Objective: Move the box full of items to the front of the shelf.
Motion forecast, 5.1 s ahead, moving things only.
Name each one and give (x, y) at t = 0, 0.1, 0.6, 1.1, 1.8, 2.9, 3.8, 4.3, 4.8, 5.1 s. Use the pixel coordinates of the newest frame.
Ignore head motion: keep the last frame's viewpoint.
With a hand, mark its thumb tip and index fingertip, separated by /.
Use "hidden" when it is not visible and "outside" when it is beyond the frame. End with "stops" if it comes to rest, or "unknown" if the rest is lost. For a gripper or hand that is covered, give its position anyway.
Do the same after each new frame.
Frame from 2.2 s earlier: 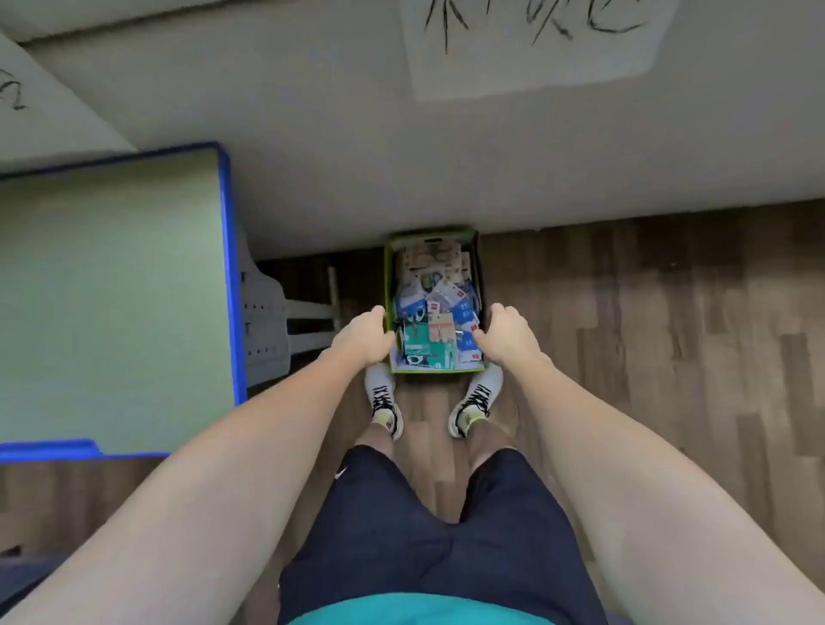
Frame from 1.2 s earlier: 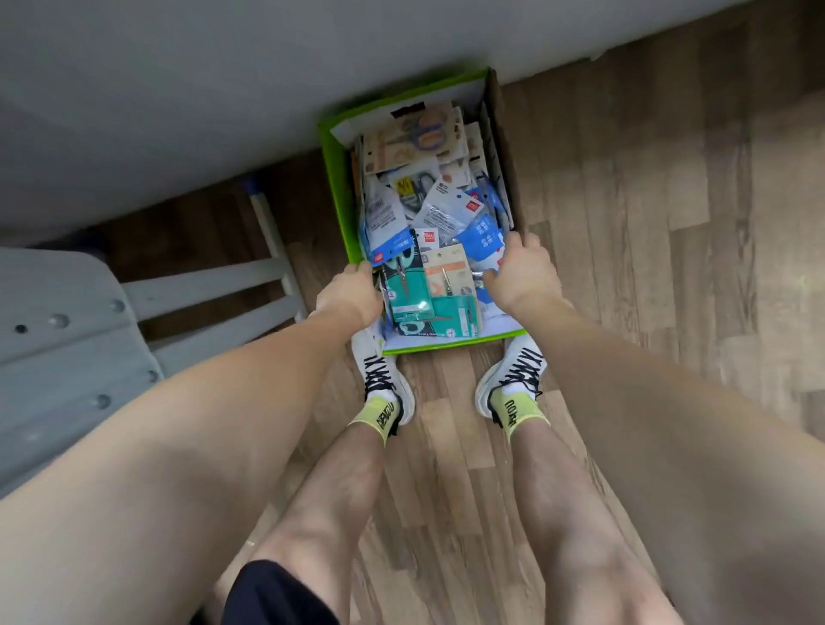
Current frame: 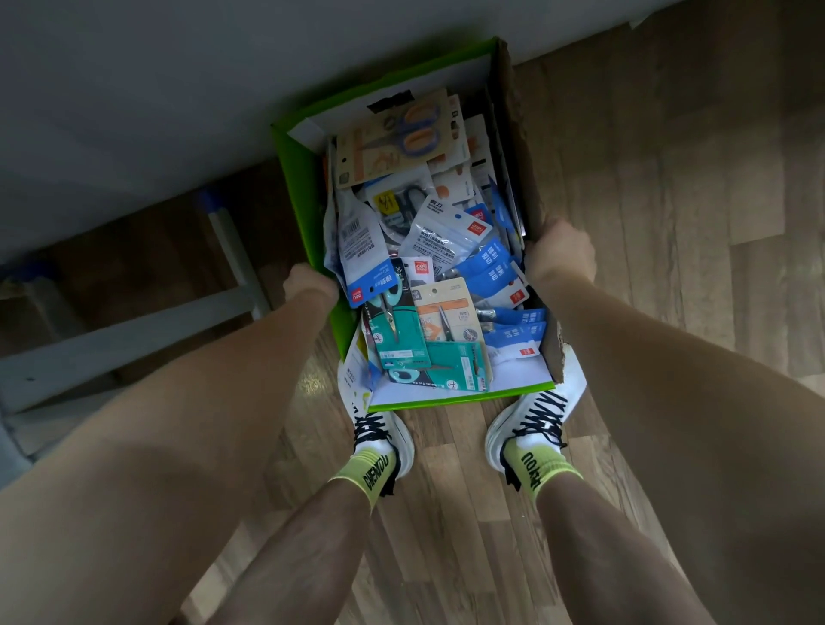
green cardboard box of packaged items: (419, 235) (419, 234) (441, 270) (543, 388) hidden hidden hidden hidden hidden hidden
left hand: (322, 279)/(313, 278) (322, 280)/(313, 281) (333, 295)/(324, 299) (360, 376)/(332, 376) unknown
right hand: (544, 248)/(545, 235) (541, 250)/(544, 238) (569, 304)/(576, 298) (777, 482)/(772, 458) unknown

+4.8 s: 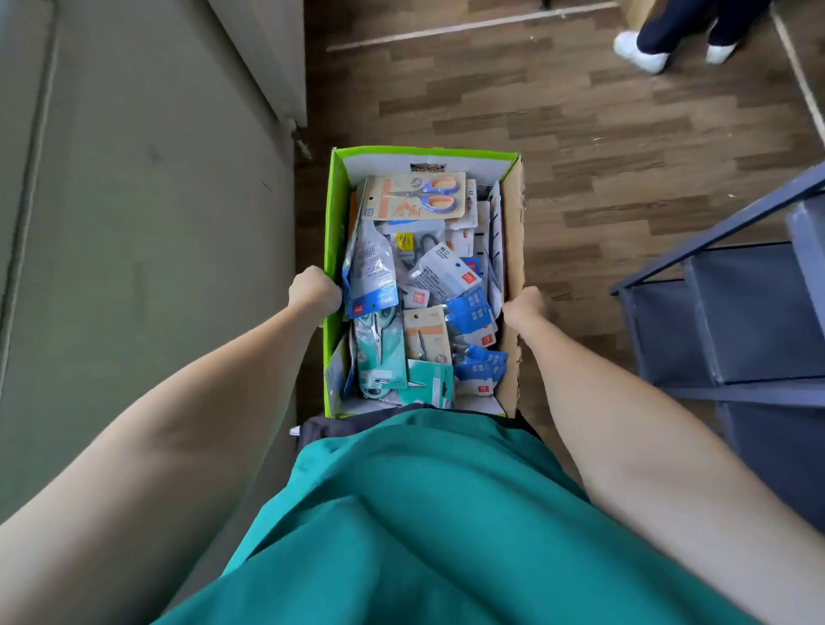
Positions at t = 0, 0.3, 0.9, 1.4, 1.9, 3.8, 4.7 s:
green cardboard box of packaged items: (424, 283) (415, 251) (401, 171) (448, 122) (544, 53) outside outside
left hand: (332, 293)/(321, 289) (329, 259)/(318, 257) (323, 155)/(322, 156) (378, 100)/(371, 99) (481, 12)/(472, 17) outside outside
right hand: (517, 306)/(518, 307) (505, 278)/(507, 278) (473, 214)/(481, 219) (512, 172)/(520, 179) (592, 118)/(598, 128) outside outside

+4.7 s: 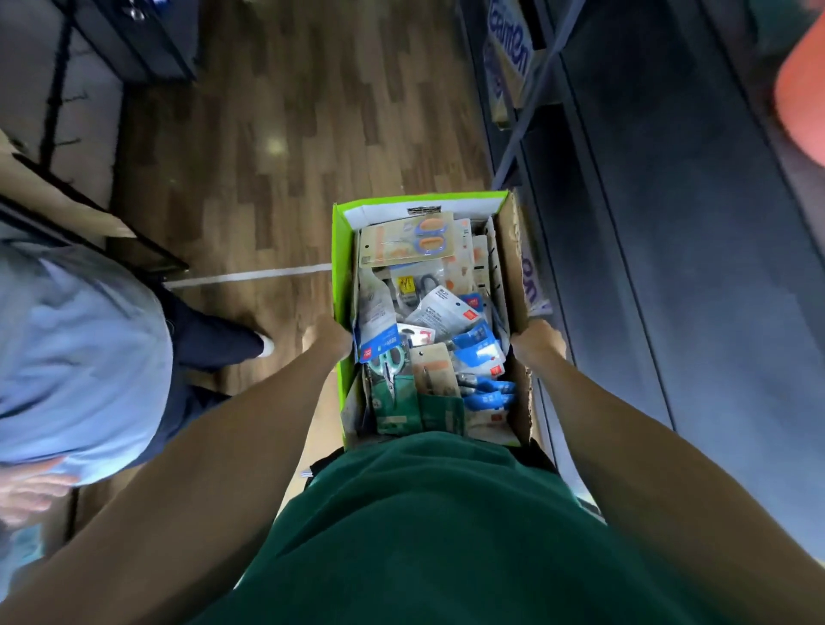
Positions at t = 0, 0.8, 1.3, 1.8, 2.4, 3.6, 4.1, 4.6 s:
green cardboard box of packaged items: (433, 320) (426, 153) (439, 96) (398, 18) outside outside outside outside
left hand: (339, 332)/(325, 326) (351, 170)/(340, 177) (370, 93)/(360, 98) (334, 35)/(328, 41) outside/(286, 10) outside outside outside
right hand: (520, 340)/(526, 337) (497, 158)/(501, 160) (503, 118)/(510, 126) (465, 20)/(470, 32) outside outside outside outside

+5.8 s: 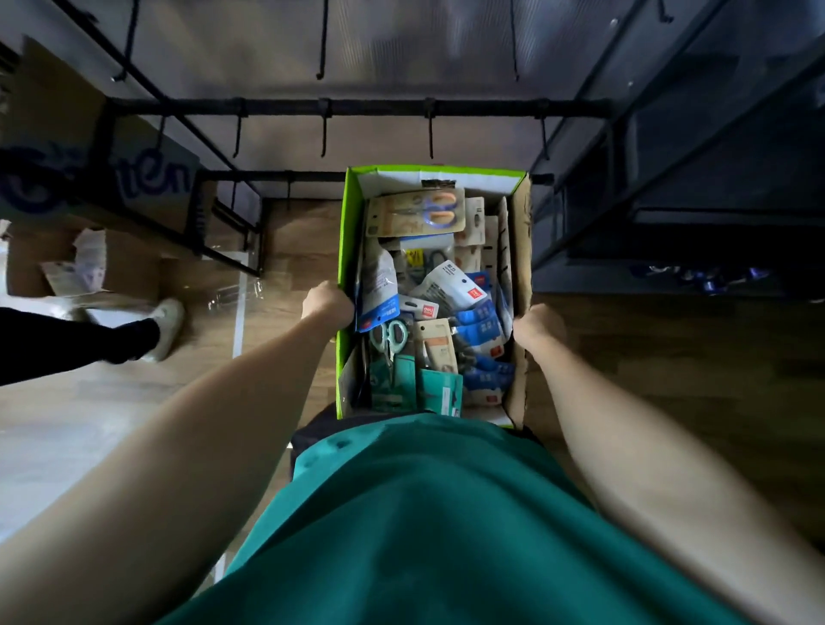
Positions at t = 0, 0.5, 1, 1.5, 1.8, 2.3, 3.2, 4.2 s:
green cardboard box of packaged items: (433, 295) (412, 288) (465, 307) (471, 322) (456, 333) (449, 330) (445, 312) (444, 313)
left hand: (340, 305)/(337, 302) (323, 280)/(322, 276) (374, 309)/(373, 305) (392, 322)/(386, 322) (391, 337)/(383, 338) (392, 337)/(386, 339) (399, 326)/(396, 328) (396, 325)/(392, 326)
right hand: (524, 317)/(530, 319) (499, 330)/(502, 336) (548, 339)/(548, 342) (538, 348)/(538, 351) (522, 356)/(526, 356) (500, 350)/(505, 352) (489, 329)/(488, 332) (485, 332)/(487, 334)

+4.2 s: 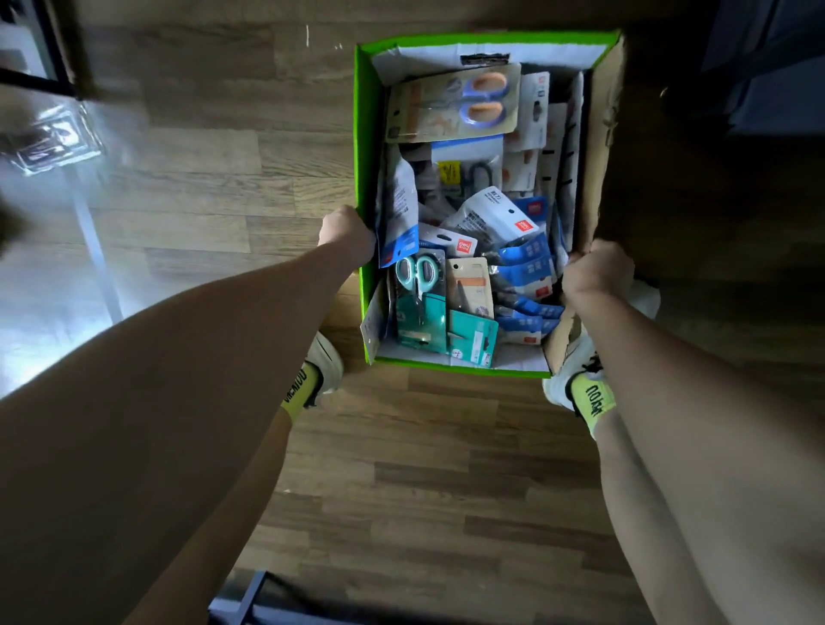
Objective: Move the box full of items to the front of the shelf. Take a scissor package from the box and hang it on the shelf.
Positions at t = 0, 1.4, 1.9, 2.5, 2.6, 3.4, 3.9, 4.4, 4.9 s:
teal scissors package: (420, 300) (419, 293) (448, 298) (504, 304) (504, 307) (507, 304) (496, 295) (525, 266) (543, 274)
teal scissors package: (458, 336) (458, 336) (458, 336) (458, 336) (458, 336) (458, 336) (455, 340) (430, 290) (337, 278)
left hand: (361, 232)/(353, 230) (382, 289)/(390, 277) (383, 307)/(387, 296) (430, 328)/(451, 289) (432, 324)/(461, 285) (430, 312)/(443, 290) (444, 326)/(462, 318) (388, 296)/(409, 273) (252, 307)/(291, 213)
right hand: (581, 255)/(582, 258) (436, 295)/(447, 285) (458, 298)/(464, 298) (525, 302)/(524, 303) (530, 301)/(529, 302) (523, 313)/(519, 288) (536, 319)/(527, 299) (566, 290)/(565, 254) (565, 326)/(617, 282)

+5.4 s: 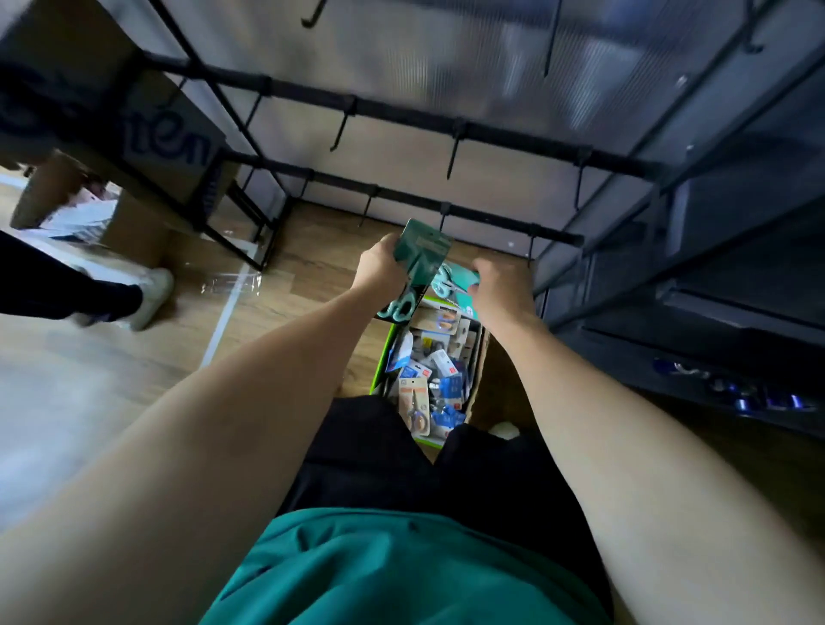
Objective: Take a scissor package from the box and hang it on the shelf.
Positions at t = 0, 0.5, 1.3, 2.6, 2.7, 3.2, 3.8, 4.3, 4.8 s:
teal scissors package: (458, 286) (447, 210) (389, 188) (267, 154) (271, 143) (265, 119) (282, 85) (286, 93) (273, 95)
teal scissors package: (411, 269) (373, 185) (263, 160) (51, 80) (31, 62) outside outside outside outside
left hand: (396, 263)/(404, 249) (362, 173)/(369, 160) (296, 157)/(311, 145) (120, 79)/(138, 54) (120, 68)/(129, 43) (169, 9)/outside outside (222, 5)/outside (211, 7)/outside
right hand: (478, 283)/(474, 270) (471, 194)/(471, 185) (400, 191)/(422, 161) (270, 125)/(284, 95) (275, 115)/(293, 91) (291, 70)/(299, 82) outside/(312, 4) outside outside/(293, 2)

